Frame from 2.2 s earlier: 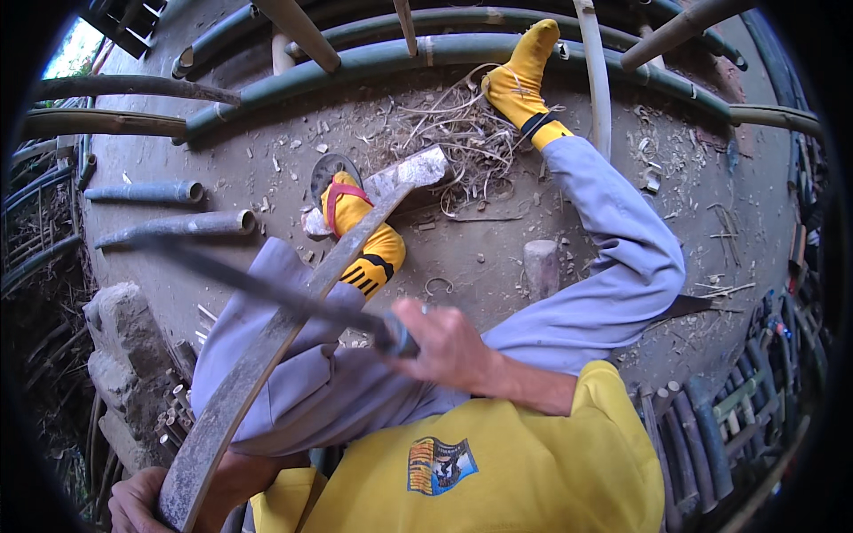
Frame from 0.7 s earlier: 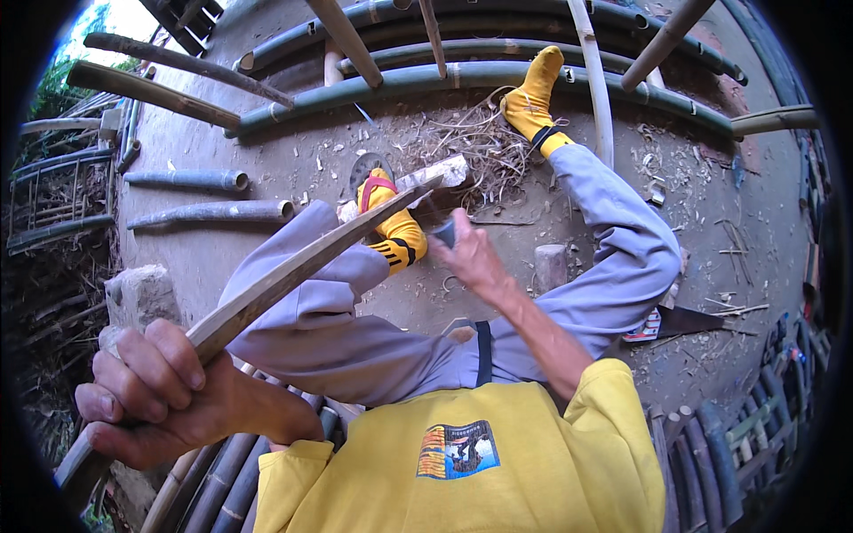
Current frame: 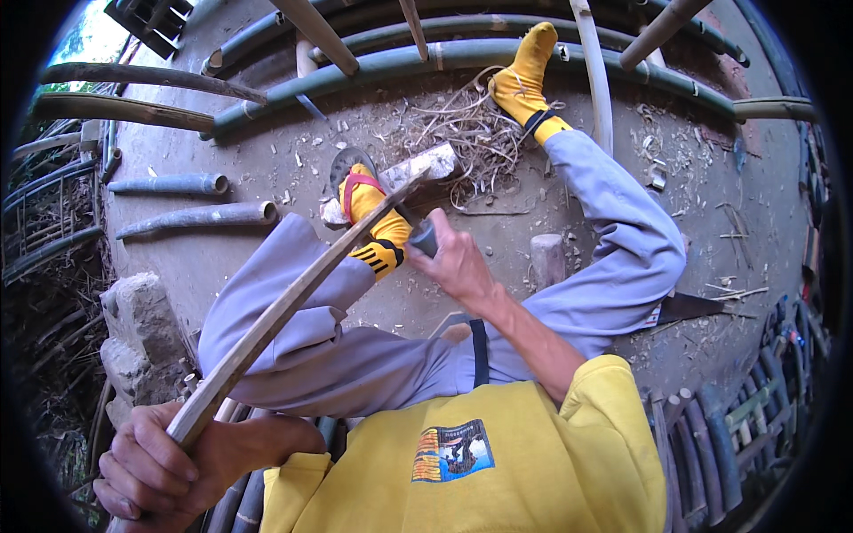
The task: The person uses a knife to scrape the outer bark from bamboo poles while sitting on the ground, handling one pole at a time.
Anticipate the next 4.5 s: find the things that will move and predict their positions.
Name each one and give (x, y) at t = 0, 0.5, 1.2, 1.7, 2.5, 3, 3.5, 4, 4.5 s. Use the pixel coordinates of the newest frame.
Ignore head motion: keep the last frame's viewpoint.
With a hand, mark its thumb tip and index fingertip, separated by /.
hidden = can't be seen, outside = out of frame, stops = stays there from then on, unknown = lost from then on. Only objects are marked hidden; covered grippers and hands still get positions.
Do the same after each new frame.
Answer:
long knife with grey handle: (371, 180) (375, 192) (439, 161) (392, 170) (279, 242) (301, 240) (295, 285) (389, 211) (428, 172)
narrow split bamboo slat: (280, 316) (283, 302) (298, 275) (290, 293) (263, 292) (286, 284) (299, 304) (290, 290) (280, 270)
left hand: (129, 529)/(143, 505) (117, 515)/(135, 497) (101, 493)/(114, 482) (119, 500)/(133, 494) (99, 483)/(117, 465) (115, 494)/(129, 477) (119, 502)/(125, 484) (110, 389)/(107, 399) (113, 383)/(107, 363)
right hand: (406, 248)/(428, 230) (411, 234)/(433, 213) (452, 204)/(469, 196) (423, 226)/(444, 212) (375, 289)/(388, 260) (396, 279)/(404, 255) (408, 312)/(418, 279) (425, 266)/(440, 243) (449, 221)/(464, 212)

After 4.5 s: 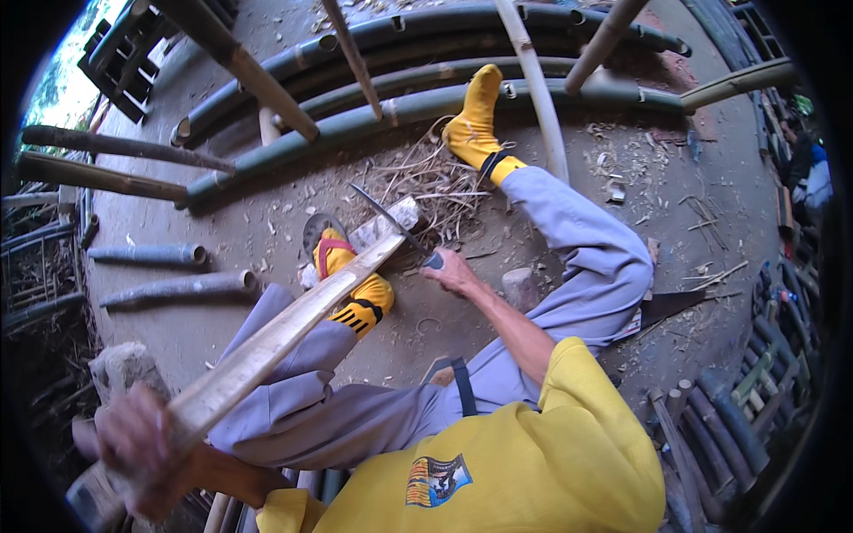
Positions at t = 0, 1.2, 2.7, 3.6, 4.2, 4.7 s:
long knife with grey handle: (396, 227) (405, 227) (405, 227) (403, 201) stops
narrow split bamboo slat: (273, 340) (613, 1) (185, 201) (247, 249) (267, 250) (262, 252)
left hand: (127, 453)/(117, 434) (295, 206)/(293, 196) (188, 202)/(195, 182) (227, 228)/(226, 237) (227, 247)/(229, 252) (239, 254)/(227, 233)
right hand: (422, 272)/(435, 261) (548, 44)/(554, 40) (339, 198)/(334, 158) (428, 266)/(440, 247) (423, 255)/(435, 241) (422, 259)/(434, 243)

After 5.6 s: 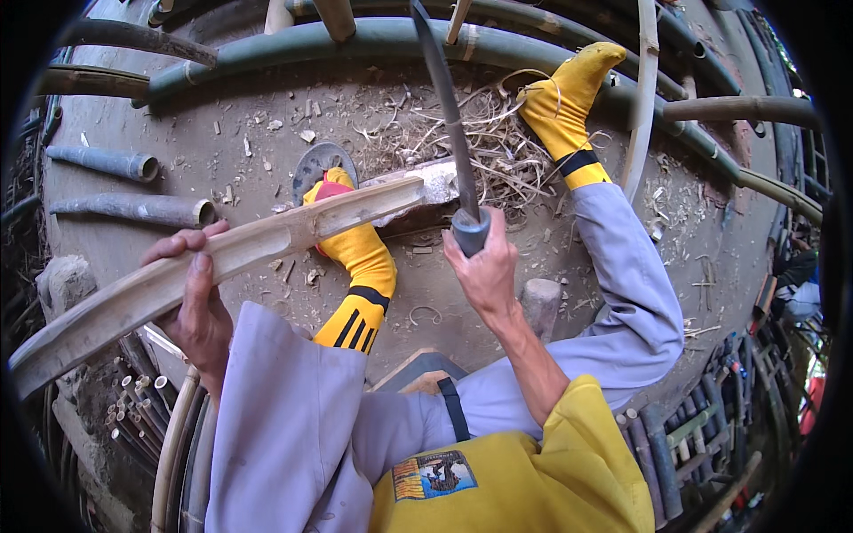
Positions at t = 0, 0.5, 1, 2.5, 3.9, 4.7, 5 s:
long knife with grey handle: (456, 133) (437, 164) (438, 165) (475, 244) stops
narrow split bamboo slat: (233, 251) (228, 256) (226, 251) (760, 74) (718, 31) (727, 7) outside
left hand: (205, 263)/(180, 244) (201, 266)/(174, 243) (222, 257)/(177, 235) unknown
right hand: (447, 235)/(472, 217) (436, 240)/(455, 229) (440, 246)/(462, 228) (684, 92)/(680, 70) (625, 169)/(653, 153) (754, 313)/(793, 259) unknown

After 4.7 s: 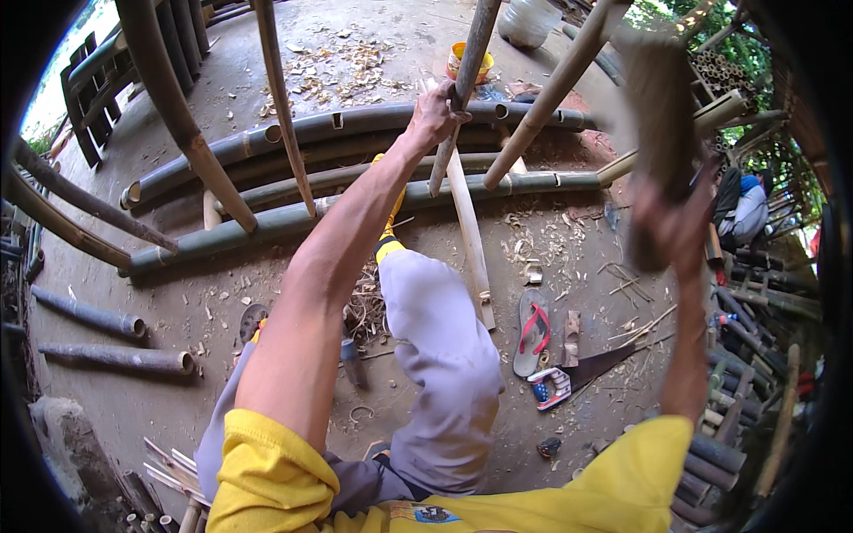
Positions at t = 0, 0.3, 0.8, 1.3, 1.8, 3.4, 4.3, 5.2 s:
long knife with grey handle: (346, 340) (346, 340) (346, 340) (346, 340) (346, 340) (346, 340) (346, 340) (348, 305)
narrow split bamboo slat: (467, 73) (455, 78) (452, 89) (463, 93) (456, 92) (457, 105) (431, 177) (431, 177)
wooden club mallet: (658, 127) hidden hidden hidden hidden (469, 351) hidden (421, 366)
wide split bamboo slat: hidden hidden hidden hidden hidden hidden (551, 239) (137, 304)
left hand: (475, 116)/(462, 99) (458, 115)/(448, 100) (465, 120)/(454, 107) (469, 123)/(461, 109) (461, 125)/(451, 111) (461, 124)/(452, 110) (290, 238)/(294, 218) (147, 288)/(158, 284)
right hand: (572, 268)/(600, 201) (572, 205)/(579, 130) (581, 212)/(585, 136) (587, 206)/(586, 128) (582, 202)/(578, 124) (459, 392)/(487, 355) (525, 343)/(526, 338) (360, 361)/(376, 342)

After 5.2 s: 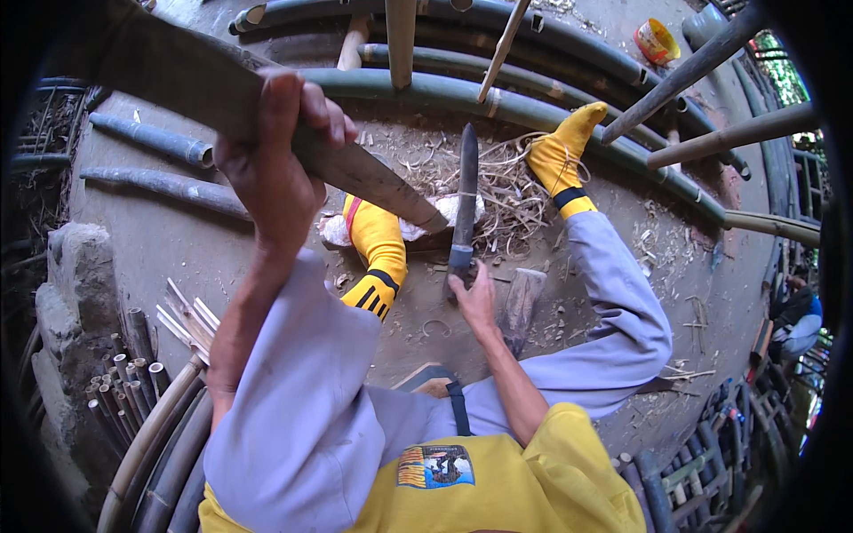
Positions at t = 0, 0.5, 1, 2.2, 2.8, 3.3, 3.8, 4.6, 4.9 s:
long knife with grey handle: (465, 207) (501, 178) (493, 156) (422, 183) (437, 192) (453, 199) (418, 194) (375, 221) (391, 228)
wide split bamboo slat: (247, 104) (219, 82) hidden (307, 321) (320, 271) (332, 261) (320, 301) outside outside
left hand: (282, 80)/(299, 85) (135, 31)/outside outside/(165, 378) unknown
right hand: (455, 271)/(479, 258) (478, 275)/(501, 255) (458, 336)/(480, 293) (423, 271)/(444, 260) (435, 254)/(453, 248) (441, 251)/(459, 244) (435, 251)/(452, 245) (416, 362)/(454, 331) (421, 342)/(457, 315)

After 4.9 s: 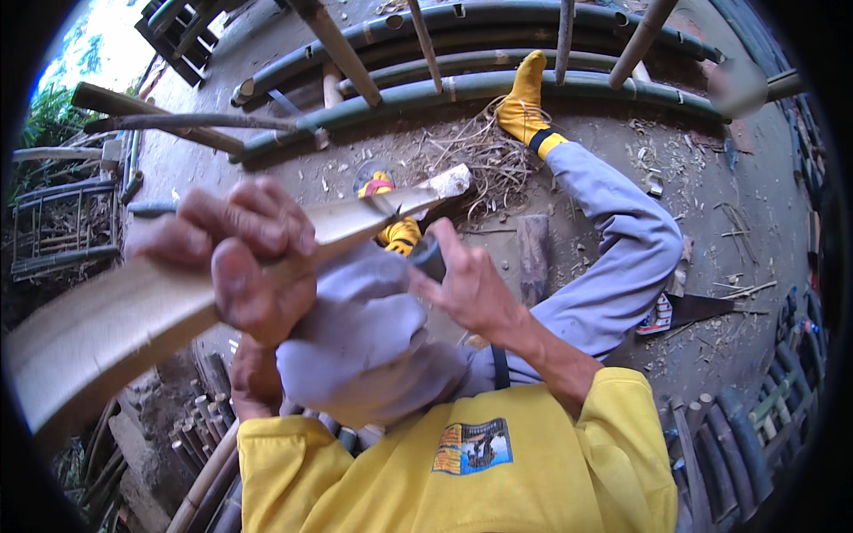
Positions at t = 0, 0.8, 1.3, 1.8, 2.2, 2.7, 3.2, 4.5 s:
long knife with grey handle: (360, 187) (384, 175) (379, 183) (414, 180) (371, 185) (408, 182) (428, 183) (372, 159)
wide split bamboo slat: (240, 266) (312, 229) (323, 222) (327, 218) (320, 231) (336, 223) (343, 223) (220, 255)
left hand: (222, 266)/(209, 246) (198, 306)/(197, 271) (190, 328)/(171, 276) (163, 318)/(174, 276) (157, 320)/(161, 288) (130, 339)/(144, 281) (153, 335)/(144, 288) (239, 246)/(210, 243)
right hand: (412, 271)/(433, 241) (422, 262)/(440, 235) (429, 247)/(446, 232) (438, 238)/(454, 222) (427, 244)/(441, 229) (435, 239)/(447, 223) (449, 233)/(463, 220) (407, 252)/(427, 221)

